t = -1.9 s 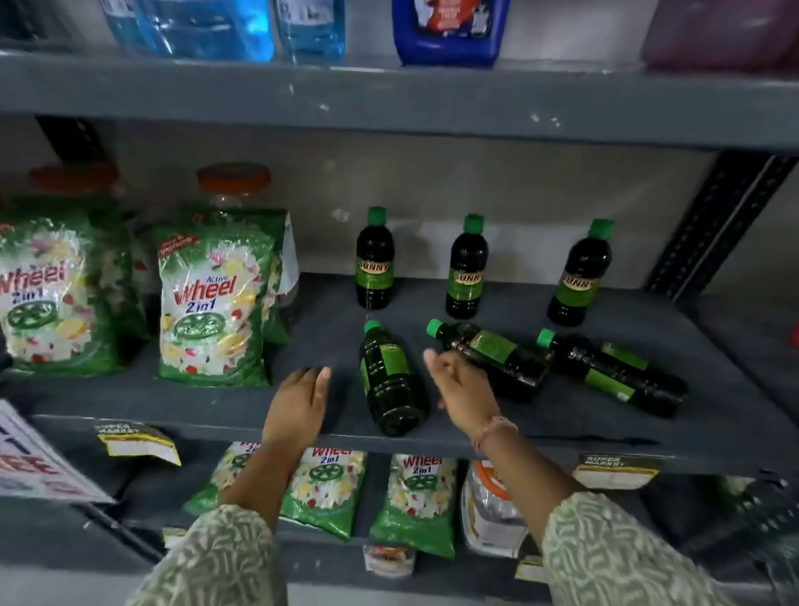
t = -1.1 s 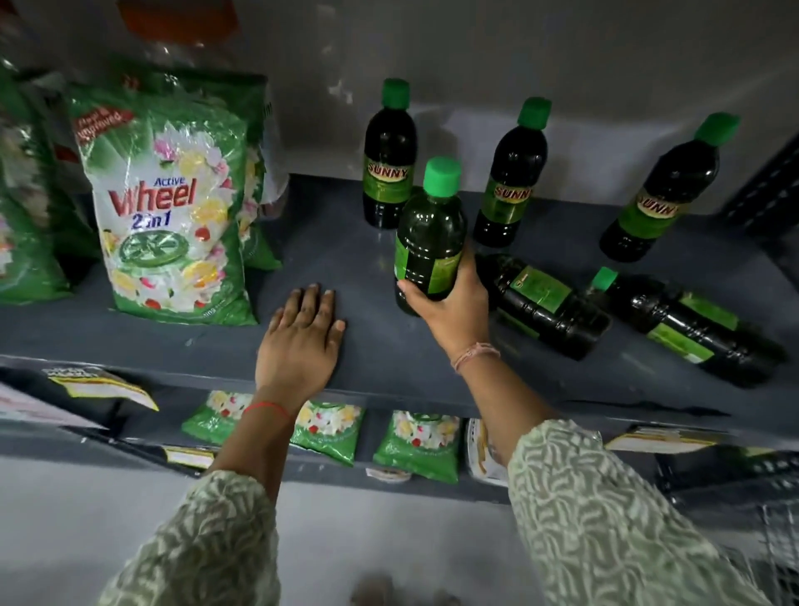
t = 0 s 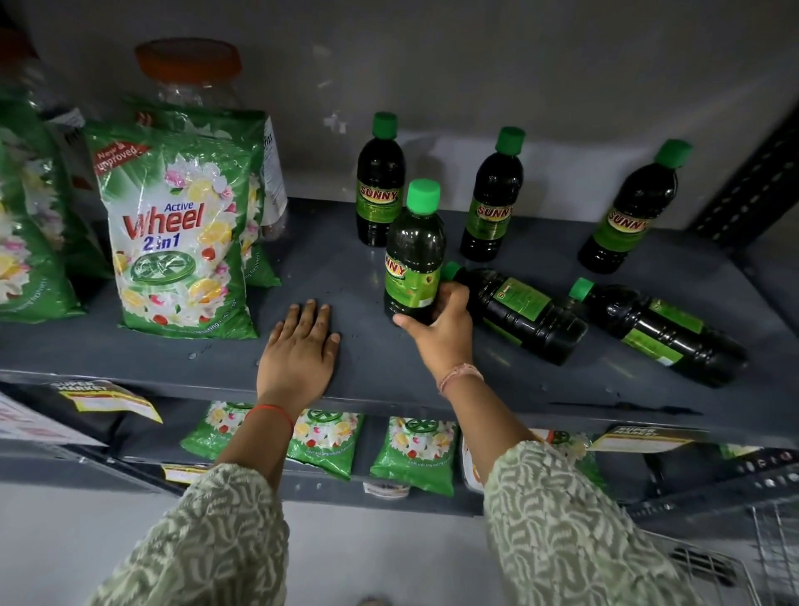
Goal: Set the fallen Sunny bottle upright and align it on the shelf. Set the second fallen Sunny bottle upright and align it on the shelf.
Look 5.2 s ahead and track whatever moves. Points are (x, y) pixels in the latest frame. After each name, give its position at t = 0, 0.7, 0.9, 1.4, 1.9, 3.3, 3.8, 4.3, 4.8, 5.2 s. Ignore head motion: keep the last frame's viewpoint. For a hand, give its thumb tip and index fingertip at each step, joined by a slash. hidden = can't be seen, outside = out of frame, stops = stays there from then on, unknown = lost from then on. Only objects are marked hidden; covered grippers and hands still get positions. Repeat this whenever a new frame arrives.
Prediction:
dark Sunny bottle with green cap: (413, 256) (422, 261) (421, 262) (425, 286) (426, 321) stops
dark Sunny bottle with green cap: (519, 312) (519, 312) (519, 312) (519, 312) (519, 312) (520, 270) (510, 271) (509, 271) (513, 273) (527, 329)
left hand: (333, 332)/(323, 299) (333, 331)/(323, 298) (332, 331)/(322, 299) (334, 331)/(322, 300) (333, 332)/(322, 301) (350, 329)/(330, 302) (351, 329)/(330, 300) (350, 328)/(330, 302) (357, 332)/(344, 301) (360, 340)/(347, 308)
right hand: (396, 317)/(433, 289) (409, 326)/(434, 289) (408, 327)/(438, 282) (404, 351)/(436, 317) (404, 390)/(441, 351) (481, 320)/(542, 279) (506, 333)/(518, 295) (501, 338)/(519, 300) (488, 335)/(519, 301) (497, 396)/(530, 359)

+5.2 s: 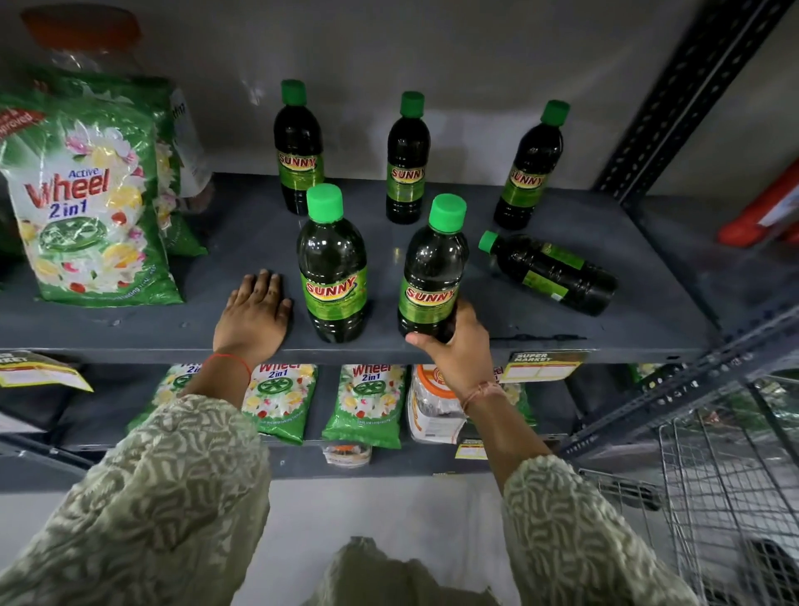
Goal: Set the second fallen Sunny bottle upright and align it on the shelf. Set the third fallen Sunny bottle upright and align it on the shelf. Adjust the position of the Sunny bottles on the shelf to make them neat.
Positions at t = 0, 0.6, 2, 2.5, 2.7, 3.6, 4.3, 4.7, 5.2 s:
dark Sunny bottle with green cap: (552, 271) (545, 267) (497, 224) (495, 225) (495, 226) (494, 223) (514, 274) (514, 275) (598, 282)
left hand: (285, 298)/(273, 271) (291, 306)/(279, 278) (290, 306)/(279, 276) (289, 307)/(279, 278) (288, 307)/(278, 278) (289, 306)/(278, 277) (276, 302)/(269, 290) (452, 364)/(391, 305) (452, 337)/(415, 306)
right hand: (408, 335)/(439, 302) (522, 286)/(551, 233) (483, 279)/(505, 248) (479, 277)/(503, 252) (483, 281)/(497, 251) (466, 278)/(506, 246) (479, 329)/(512, 302) (483, 335)/(519, 302) (558, 338)/(593, 313)

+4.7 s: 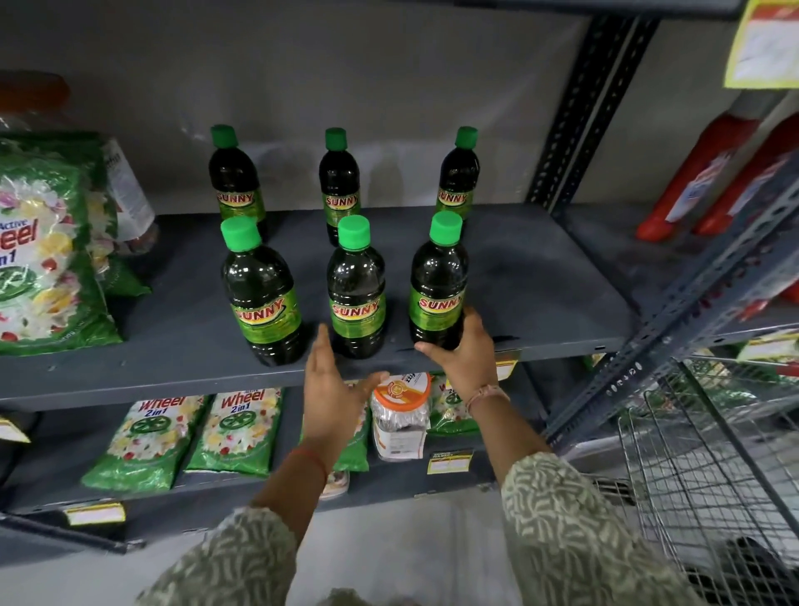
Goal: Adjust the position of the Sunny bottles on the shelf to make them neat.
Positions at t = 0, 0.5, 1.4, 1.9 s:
dark Sunny bottle with green cap: (262, 297) (262, 297) (257, 298) (195, 305)
dark Sunny bottle with green cap: (357, 292) (368, 291) (375, 290) (354, 292)
dark Sunny bottle with green cap: (438, 285) (517, 284) stops
left hand: (387, 374)/(327, 324) (390, 349)/(353, 323) (297, 351)/(257, 323) (246, 361)/(202, 333)
right hand: (417, 344)/(449, 309) (488, 340)/(519, 314) (366, 354)/(393, 315) (347, 358)/(374, 317)

